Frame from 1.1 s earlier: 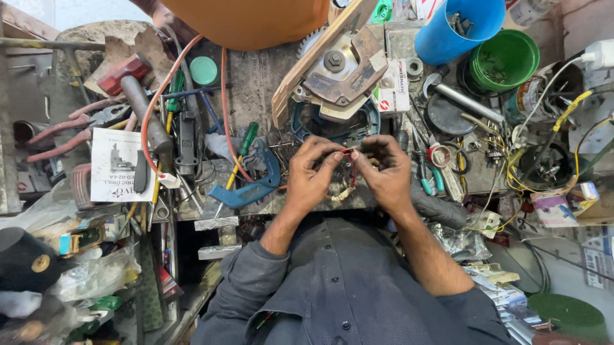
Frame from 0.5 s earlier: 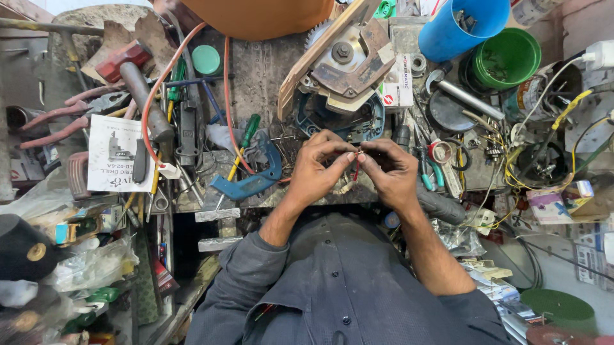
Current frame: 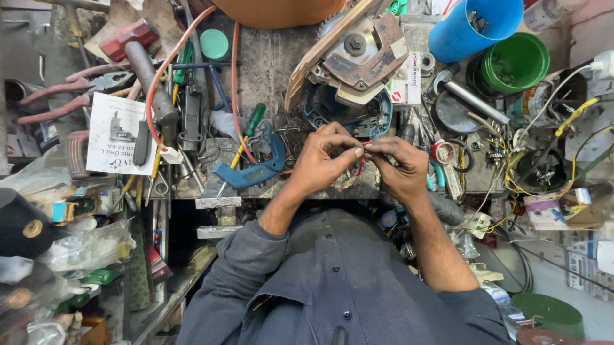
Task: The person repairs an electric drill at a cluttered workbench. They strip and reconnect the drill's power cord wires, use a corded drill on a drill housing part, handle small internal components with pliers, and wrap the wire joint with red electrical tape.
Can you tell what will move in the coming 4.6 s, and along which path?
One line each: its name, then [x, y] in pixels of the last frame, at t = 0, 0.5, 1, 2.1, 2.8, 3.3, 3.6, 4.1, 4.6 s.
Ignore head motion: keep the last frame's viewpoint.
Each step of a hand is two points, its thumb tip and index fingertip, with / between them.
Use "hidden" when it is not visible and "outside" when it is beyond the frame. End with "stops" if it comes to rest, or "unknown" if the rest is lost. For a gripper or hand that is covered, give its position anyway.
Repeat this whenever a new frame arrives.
right hand: [368, 154]/[371, 147] [377, 153]/[381, 138] [361, 167]/[358, 165] [396, 162]/[395, 153] [379, 158]/[372, 144] [366, 153]/[369, 142] [364, 152]/[365, 143] [368, 146]/[362, 143] [361, 149]/[360, 141]

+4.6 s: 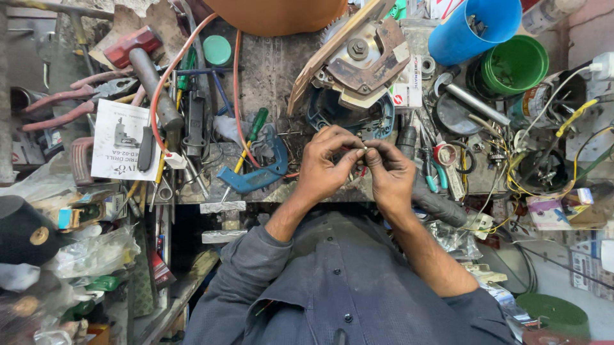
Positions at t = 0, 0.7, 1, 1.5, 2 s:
red wire with cream connector: [364, 171] [365, 169] [369, 164] [371, 158] [371, 158]
thin black wire: hidden hidden hidden [346, 139] [371, 139]
left hand: [361, 153]/[360, 146] [359, 152]/[359, 146] [363, 149]/[363, 144] [358, 140]/[358, 138] [363, 133]/[363, 129]
right hand: [368, 151]/[366, 144] [367, 152]/[367, 145] [371, 147]/[375, 142] [397, 125]/[402, 110] [371, 146]/[372, 116]

